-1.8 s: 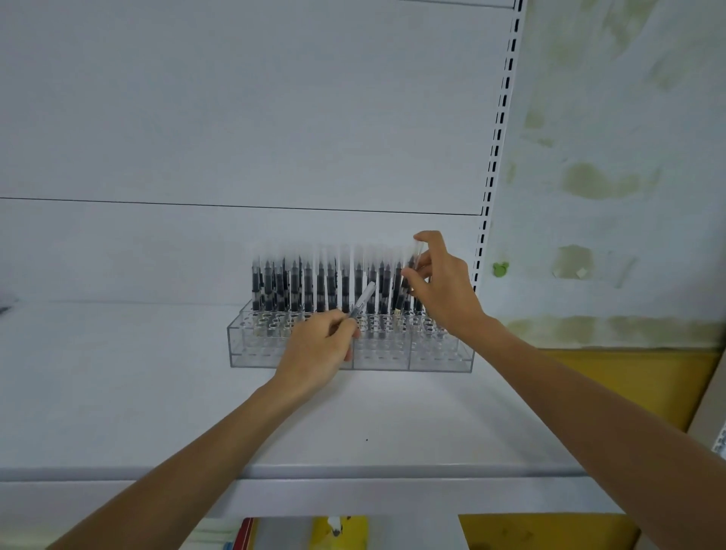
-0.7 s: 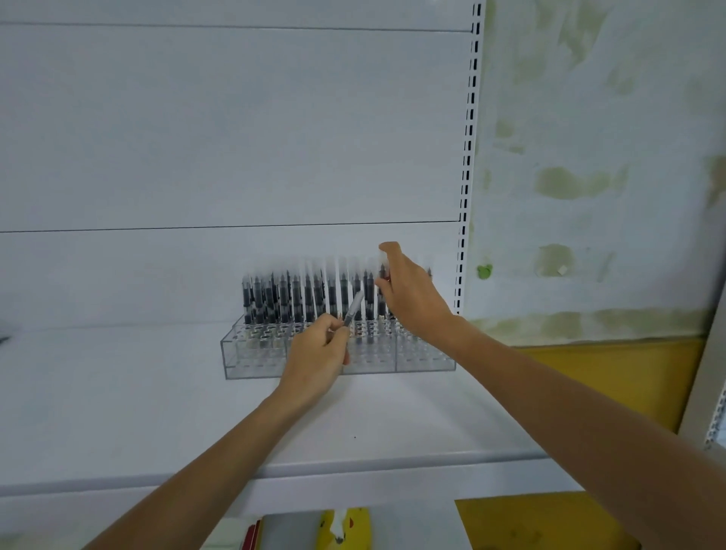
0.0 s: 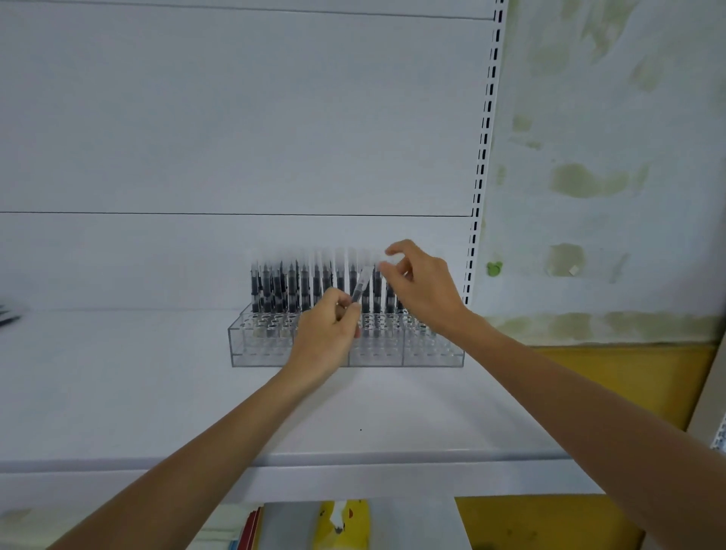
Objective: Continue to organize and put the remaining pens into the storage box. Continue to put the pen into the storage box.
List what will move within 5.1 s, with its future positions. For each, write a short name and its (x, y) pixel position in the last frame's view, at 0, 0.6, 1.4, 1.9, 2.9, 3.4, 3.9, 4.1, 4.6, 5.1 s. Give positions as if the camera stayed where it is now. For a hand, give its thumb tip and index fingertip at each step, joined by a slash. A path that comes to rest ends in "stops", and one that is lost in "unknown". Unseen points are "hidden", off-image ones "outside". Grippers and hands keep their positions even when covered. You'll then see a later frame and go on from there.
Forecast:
black pen with clear cap: (355, 295) (412, 251) (402, 284) hidden hidden hidden hidden hidden hidden hidden
left hand: (358, 299)/(361, 306) (404, 380)/(409, 372) (397, 376)/(411, 369) (210, 378)/(225, 370) outside outside outside outside outside outside
right hand: (379, 263)/(383, 249) (414, 228)/(418, 196) (402, 264)/(400, 238) (305, 263)/(293, 238) outside outside outside outside outside outside

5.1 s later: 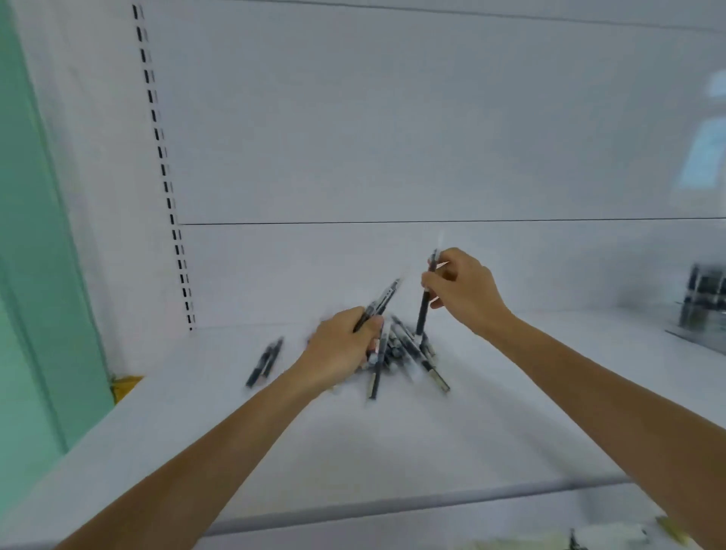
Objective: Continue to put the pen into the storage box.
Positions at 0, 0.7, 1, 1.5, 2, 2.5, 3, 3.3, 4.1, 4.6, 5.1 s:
black pen with clear cap: (429, 289) outside outside outside outside outside hidden hidden hidden hidden hidden
black pen with clear cap: (380, 307) outside outside outside outside outside outside outside outside hidden hidden
black pen with clear cap: (366, 315) outside outside outside outside outside outside outside outside outside outside
left hand: (378, 310)/(373, 336) outside outside outside outside outside outside outside outside outside outside
right hand: (426, 273)/(427, 265) outside outside outside outside outside outside outside outside outside outside

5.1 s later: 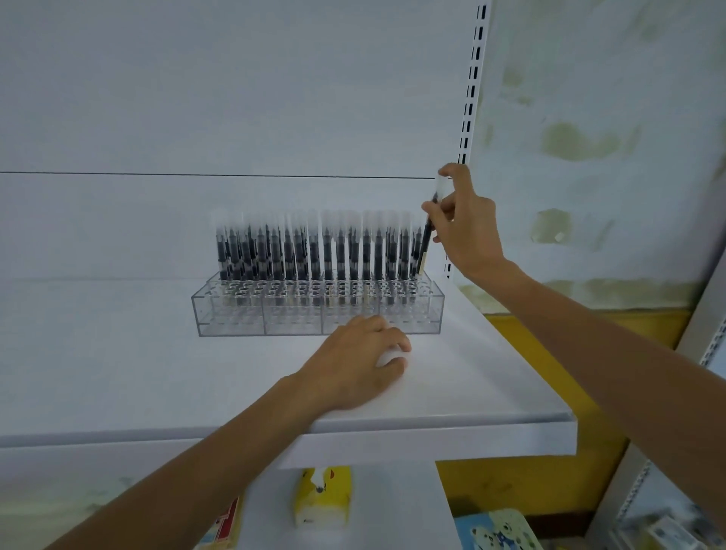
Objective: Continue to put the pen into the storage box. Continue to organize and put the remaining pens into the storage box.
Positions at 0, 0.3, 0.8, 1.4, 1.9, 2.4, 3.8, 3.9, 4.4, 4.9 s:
black pen with clear cap: (430, 225) (419, 255) hidden hidden hidden hidden hidden hidden hidden hidden
black pen with clear cap: hidden hidden hidden hidden hidden outside outside outside (162, 323) (217, 230)
black pen with clear cap: hidden hidden outside outside outside outside outside outside (63, 286) (139, 249)
black pen with clear cap: hidden hidden outside outside outside outside outside outside (47, 286) (126, 246)
left hand: (404, 349)/(414, 339) (405, 349)/(411, 338) (61, 323)/(74, 313) outside outside outside outside outside (25, 299)/(46, 329) (112, 257)/(126, 278)
right hand: (431, 200)/(440, 172) (412, 235)/(418, 213) (129, 226)/(135, 207) outside outside outside outside outside (146, 302)/(182, 232) (216, 212)/(236, 158)

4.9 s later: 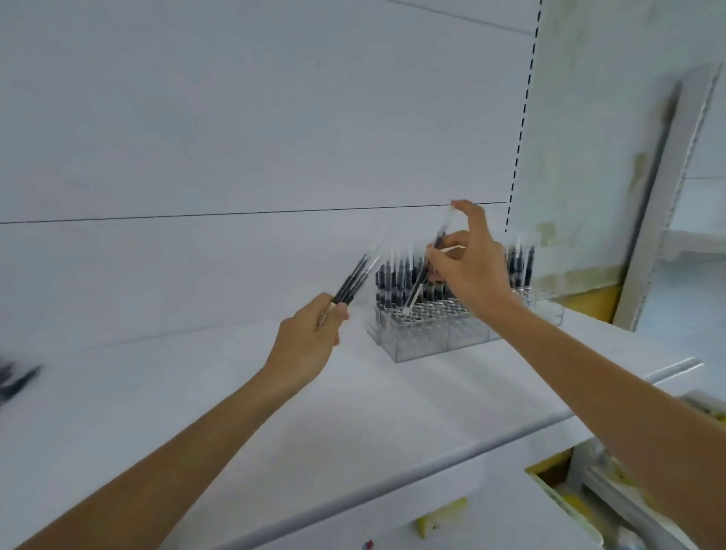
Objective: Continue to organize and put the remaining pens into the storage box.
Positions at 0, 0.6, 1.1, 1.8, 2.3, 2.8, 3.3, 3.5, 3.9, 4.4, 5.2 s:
black pen with clear cap: (429, 262) (409, 267) hidden hidden hidden hidden hidden hidden hidden hidden hidden
black pen with clear cap: (355, 288) (370, 309) (391, 304) (431, 253) (418, 260) (410, 288) hidden hidden hidden hidden hidden
black pen with clear cap: (346, 287) (362, 305) (390, 301) (399, 335) (378, 330) (390, 329) (439, 314) (455, 264) (437, 255) (419, 288) (420, 290)
left hand: (338, 299)/(343, 319) (348, 316)/(361, 344) (377, 318)/(390, 349) (391, 348)/(392, 367) (375, 338)/(374, 360) (385, 341)/(381, 364) (447, 307)/(449, 328) (452, 340)/(443, 350) (439, 368)/(431, 362) stops
right hand: (430, 247)/(449, 200) (402, 259)/(401, 212) (407, 257)/(397, 255) (443, 215)/(447, 197) (423, 226)/(421, 211) (412, 294)/(400, 242) (427, 291)/(428, 256) (442, 249)/(452, 195) (428, 244)/(437, 197) (409, 283)/(409, 238) (414, 276)/(405, 240)

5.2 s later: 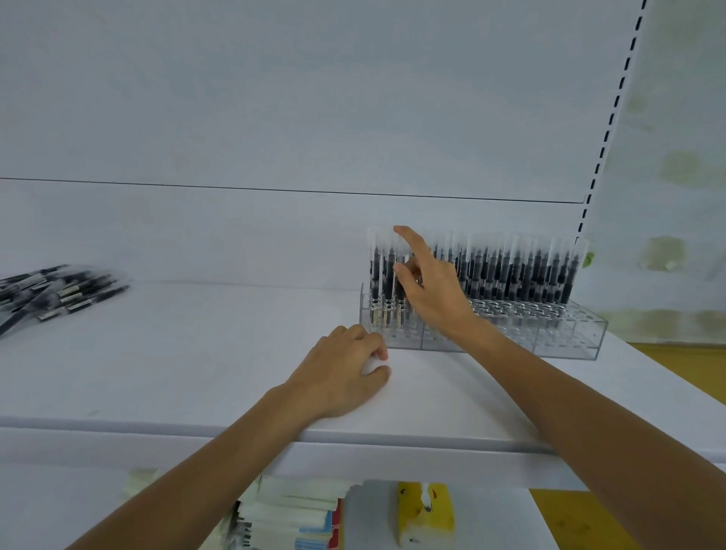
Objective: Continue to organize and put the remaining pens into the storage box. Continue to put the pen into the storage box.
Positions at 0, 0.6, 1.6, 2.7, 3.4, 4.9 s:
black pen with clear cap: hidden hidden hidden outside (21, 252) (435, 245)
black pen with clear cap: hidden hidden hidden outside outside (355, 288)
black pen with clear cap: hidden hidden hidden outside outside (346, 287)
left hand: (391, 358)/(389, 349) (263, 331)/(265, 323) outside outside outside (354, 295)/(352, 320)
right hand: (397, 262)/(393, 223) (304, 244)/(298, 227) outside outside (18, 220)/(27, 186) (432, 225)/(456, 182)

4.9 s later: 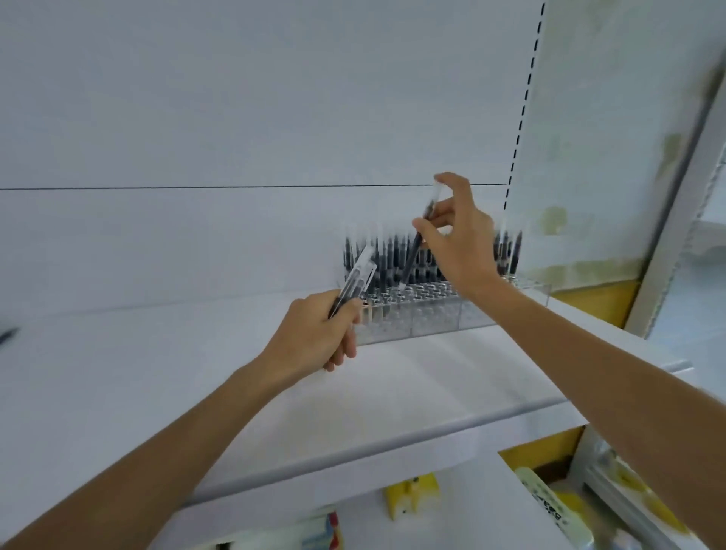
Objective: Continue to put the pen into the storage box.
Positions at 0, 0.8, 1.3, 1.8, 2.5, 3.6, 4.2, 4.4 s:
black pen with clear cap: (419, 236) (399, 269) hidden hidden hidden hidden hidden hidden
black pen with clear cap: (355, 289) (383, 295) (411, 266) (424, 236) (418, 258) hidden hidden hidden
black pen with clear cap: (346, 289) (376, 297) (398, 278) (387, 286) (386, 292) (442, 227) (430, 262) hidden
left hand: (356, 296)/(359, 322) (382, 302)/(387, 323) (404, 273)/(413, 301) (380, 296)/(392, 322) (375, 304)/(392, 326) (426, 344)/(422, 343) (413, 329)/(411, 318) (326, 321)/(330, 314)
right hand: (415, 216)/(434, 173) (392, 263)/(389, 215) (412, 252)/(416, 215) (424, 217)/(429, 177) (413, 245)/(408, 207) (446, 203)/(451, 167) (425, 248)/(425, 205) (382, 247)/(375, 205)

